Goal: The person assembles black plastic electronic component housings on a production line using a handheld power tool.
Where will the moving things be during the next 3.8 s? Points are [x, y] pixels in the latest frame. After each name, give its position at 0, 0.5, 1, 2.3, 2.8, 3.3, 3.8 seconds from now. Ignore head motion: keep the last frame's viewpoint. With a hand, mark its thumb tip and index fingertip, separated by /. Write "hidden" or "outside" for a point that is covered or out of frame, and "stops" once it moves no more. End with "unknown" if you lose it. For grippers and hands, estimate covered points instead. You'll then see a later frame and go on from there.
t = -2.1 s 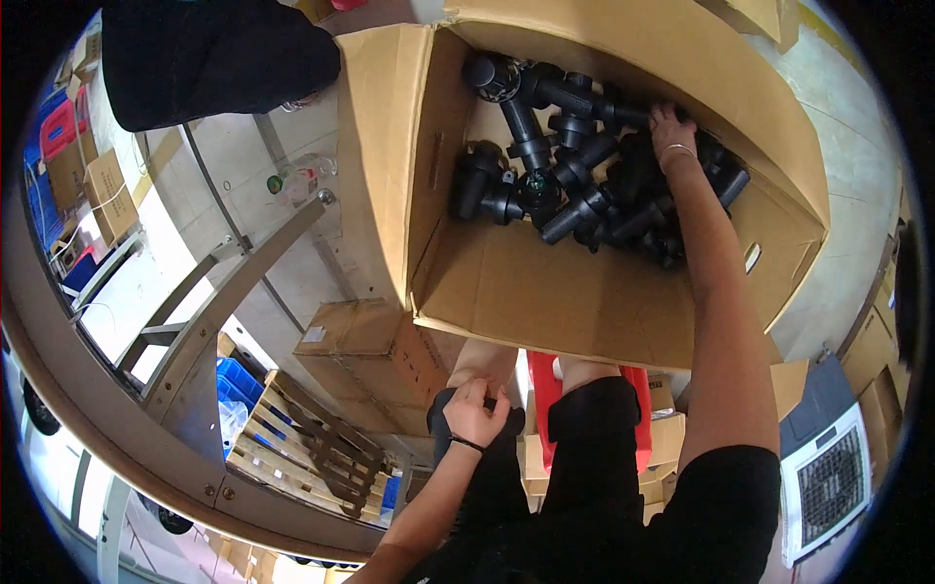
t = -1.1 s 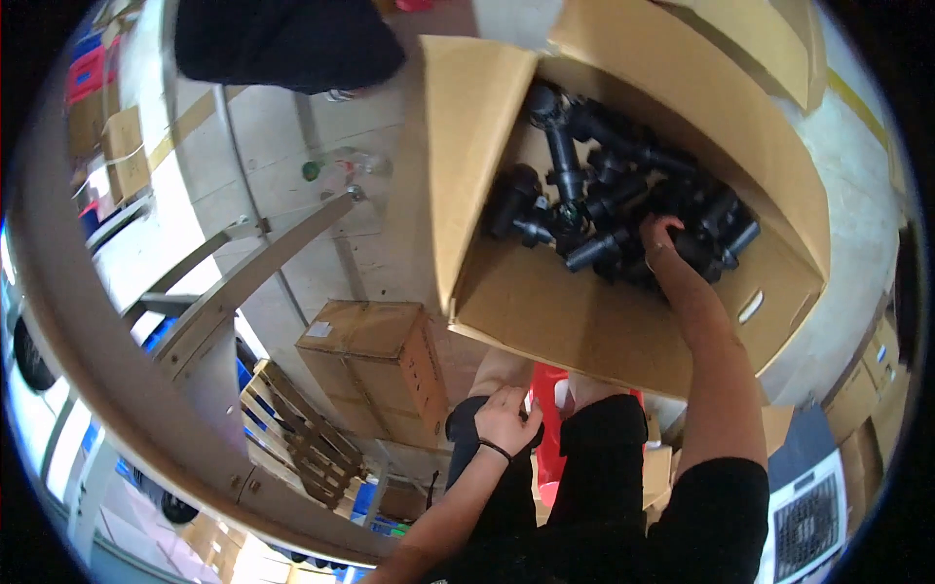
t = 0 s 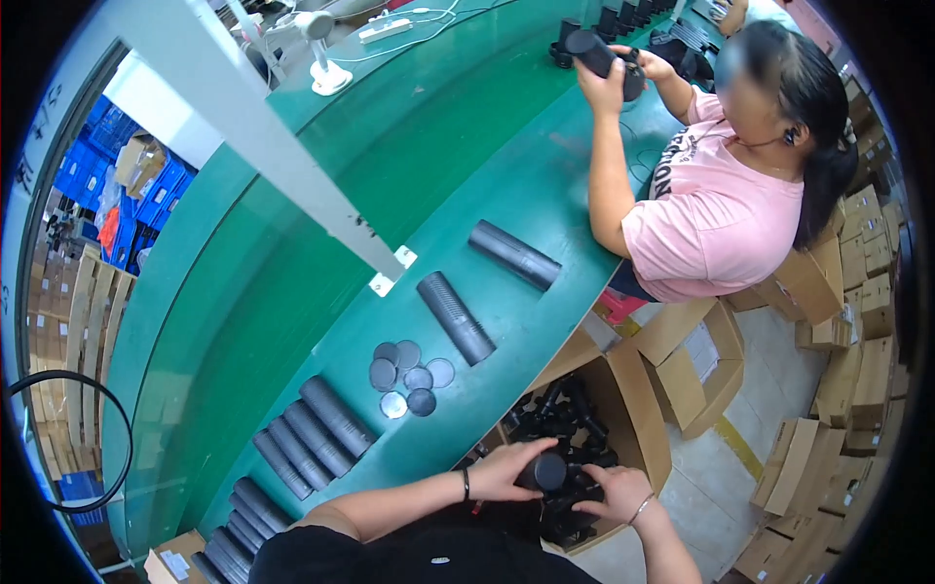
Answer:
black housing with round flange: [545, 473] [325, 335] [307, 268] [358, 198] stops
black housing with round flange: [570, 511] [546, 489] [486, 221] [380, 165] stops
left hand: [538, 494]/[557, 439] [357, 347]/[316, 311] [326, 267]/[292, 254] [493, 470]/[495, 457] [497, 440]/[508, 411] [493, 451]/[491, 417] [512, 451]/[512, 429]
right hand: [575, 509]/[589, 469] [569, 471]/[584, 455] [496, 193]/[502, 172] [630, 385]/[624, 389] [525, 486]/[524, 485] [519, 438]/[520, 432] [512, 438]/[511, 428]

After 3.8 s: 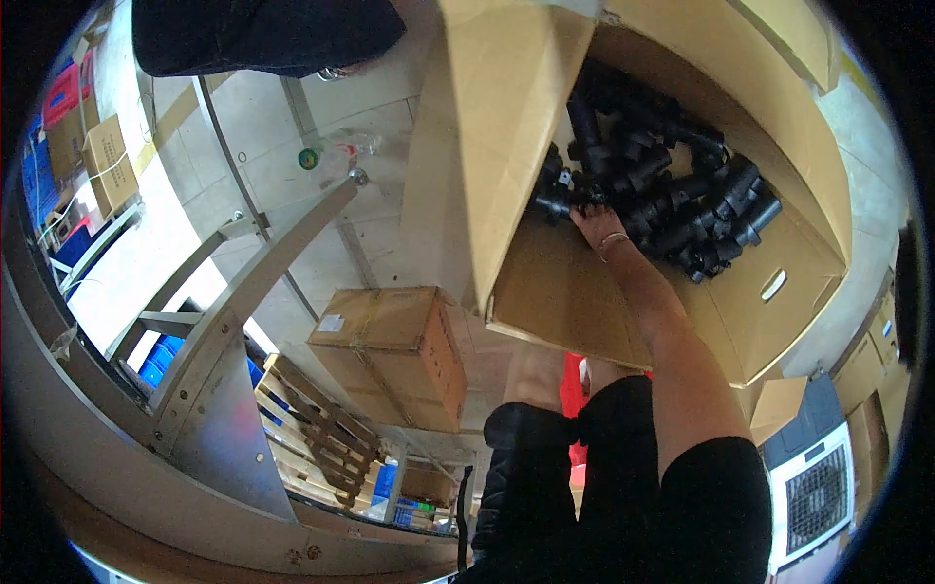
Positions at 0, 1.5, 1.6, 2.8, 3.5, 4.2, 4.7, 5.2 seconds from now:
black housing with round flange: [101, 424] [101, 424] [101, 424] [101, 424] [101, 424] [101, 424] [68, 421] [94, 454]
black housing with round flange: hidden outside outside [212, 557] outside stops
black housing with round flange: hidden [692, 539] [681, 574] outside hidden [47, 275] hidden hidden
left hand: outside [451, 573]/[409, 567] [447, 578]/[403, 573] [202, 489]/[190, 497] [236, 549]/[212, 543] unknown
right hand: [591, 227]/[579, 210] [663, 457]/[671, 444] [653, 496]/[662, 487] outside unknown

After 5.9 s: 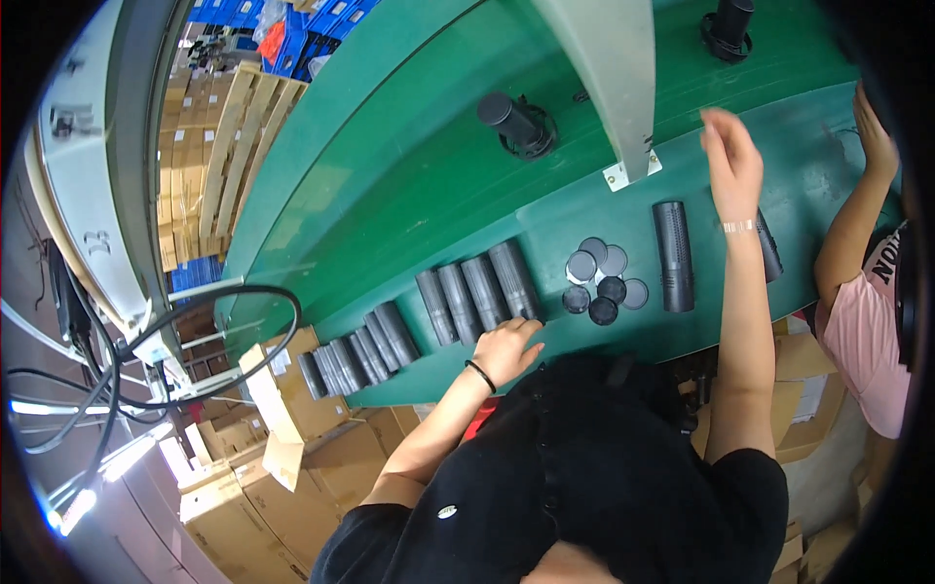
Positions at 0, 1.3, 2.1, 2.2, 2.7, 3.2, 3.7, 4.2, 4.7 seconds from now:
black perforated tube: [516, 283] [529, 313] [537, 310] [537, 310] [545, 306] [547, 314] [554, 334] [550, 341] [546, 381]
left hand: [539, 343]/[537, 328] [549, 336]/[518, 294] [555, 341]/[527, 304] [555, 340]/[527, 302] [556, 344]/[531, 306] [558, 349]/[534, 315] [566, 364]/[545, 330] [562, 370]/[537, 338] [545, 394]/[547, 378]
right hand: [704, 130]/[703, 117] [528, 304]/[528, 269] [537, 302]/[535, 282] [539, 301]/[539, 281] [549, 289]/[550, 270] [554, 291]/[556, 276] [562, 308]/[571, 302] [546, 315]/[557, 311] [586, 335]/[587, 330]

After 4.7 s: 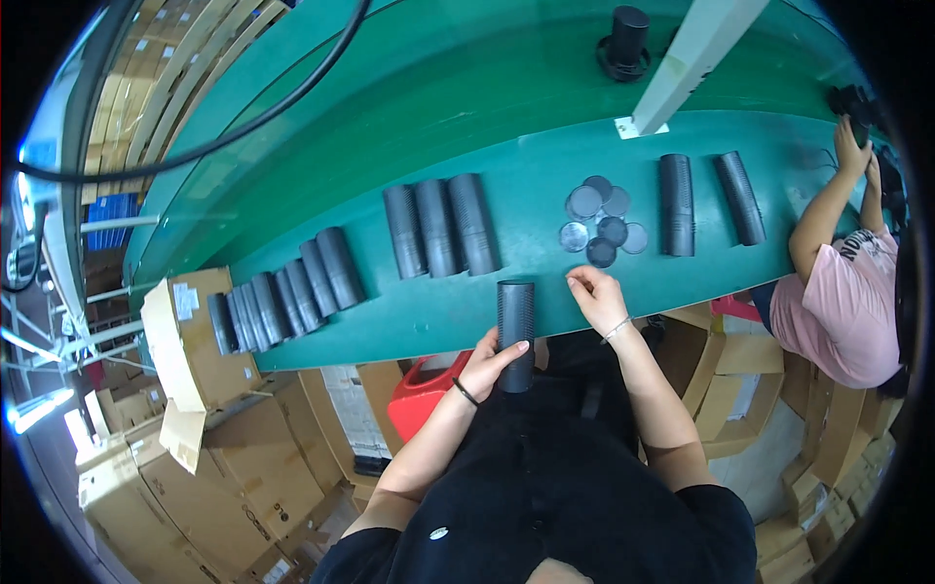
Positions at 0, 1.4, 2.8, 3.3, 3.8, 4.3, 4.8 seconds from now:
black perforated tube: [516, 334] [531, 354] [526, 345] [514, 345] [520, 343] [515, 347] [515, 352]
left hand: [525, 343]/[522, 328] [541, 359]/[546, 347] [542, 358]/[533, 339] [534, 355]/[529, 339] [539, 353]/[527, 334] [535, 351]/[523, 332] [530, 365]/[534, 347]
right hand: [569, 280]/[569, 277] [493, 350]/[496, 344] [485, 351]/[487, 344] [475, 351]/[473, 343] [480, 348]/[478, 339] stops

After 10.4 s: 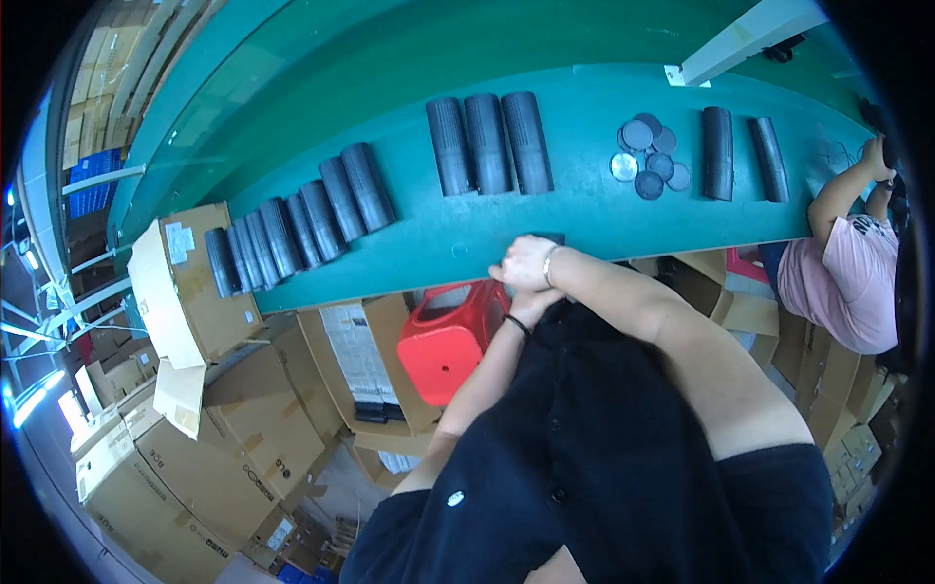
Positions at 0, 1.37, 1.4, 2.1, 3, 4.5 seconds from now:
black perforated tube: [549, 277] [560, 265] [558, 268] [567, 178] [686, 186] hidden
round black end cap: hidden [574, 208] [574, 208] [612, 202] hidden hidden
left hand: [565, 287]/[557, 267] [567, 286]/[556, 263] [567, 285]/[554, 262] [594, 190]/[562, 170] [730, 249]/[742, 242] [736, 251]/[737, 242]
right hand: [514, 275]/[511, 266] [522, 278]/[521, 272] [518, 275]/[516, 271] [623, 222]/[623, 215] [645, 320]/[643, 319] [656, 277]/[665, 280]

